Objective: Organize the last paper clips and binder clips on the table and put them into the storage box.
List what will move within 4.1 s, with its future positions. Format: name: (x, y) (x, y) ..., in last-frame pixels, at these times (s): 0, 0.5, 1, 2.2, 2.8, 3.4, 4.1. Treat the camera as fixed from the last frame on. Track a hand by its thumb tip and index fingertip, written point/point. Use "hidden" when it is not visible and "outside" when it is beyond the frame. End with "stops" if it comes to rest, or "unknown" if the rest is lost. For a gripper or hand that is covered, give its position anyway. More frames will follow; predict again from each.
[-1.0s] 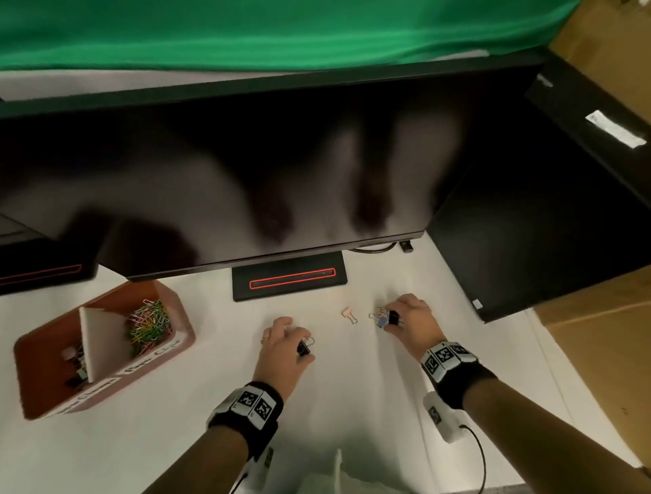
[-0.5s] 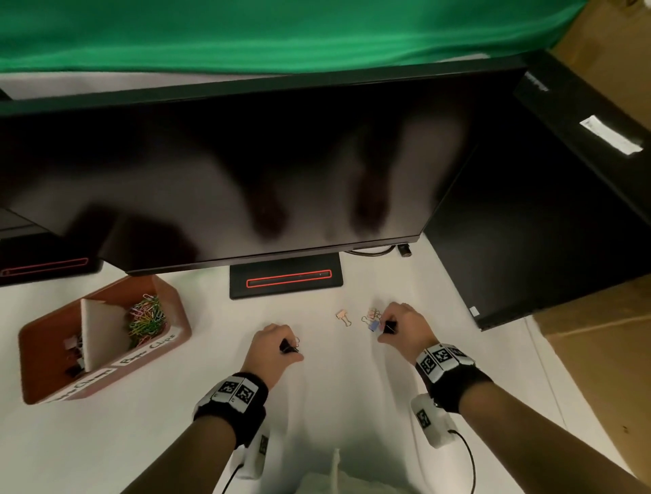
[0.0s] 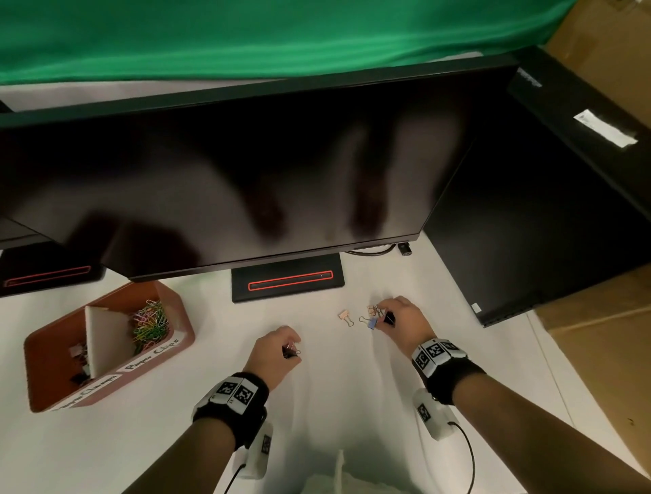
black binder clip: (290, 351) (322, 325) (338, 316) (251, 361) (263, 358) (281, 359) (5, 374)
black binder clip: (390, 319) (397, 322) (371, 321) (346, 322) (328, 312) (323, 331) hidden
peach binder clip: (345, 317) (345, 317) (345, 317) (321, 312) (295, 362) (291, 365) hidden
left hand: (297, 359)/(300, 343) (333, 331)/(339, 304) (344, 318)/(343, 312) (265, 361)/(266, 351) (274, 359)/(280, 335) (292, 358)/(294, 358) (34, 357)/(38, 358)
right hand: (374, 324)/(377, 312) (389, 324)/(380, 310) (365, 323)/(365, 320) (334, 328)/(331, 310) (316, 317)/(317, 313) (321, 331)/(314, 324) (48, 354)/(41, 347)

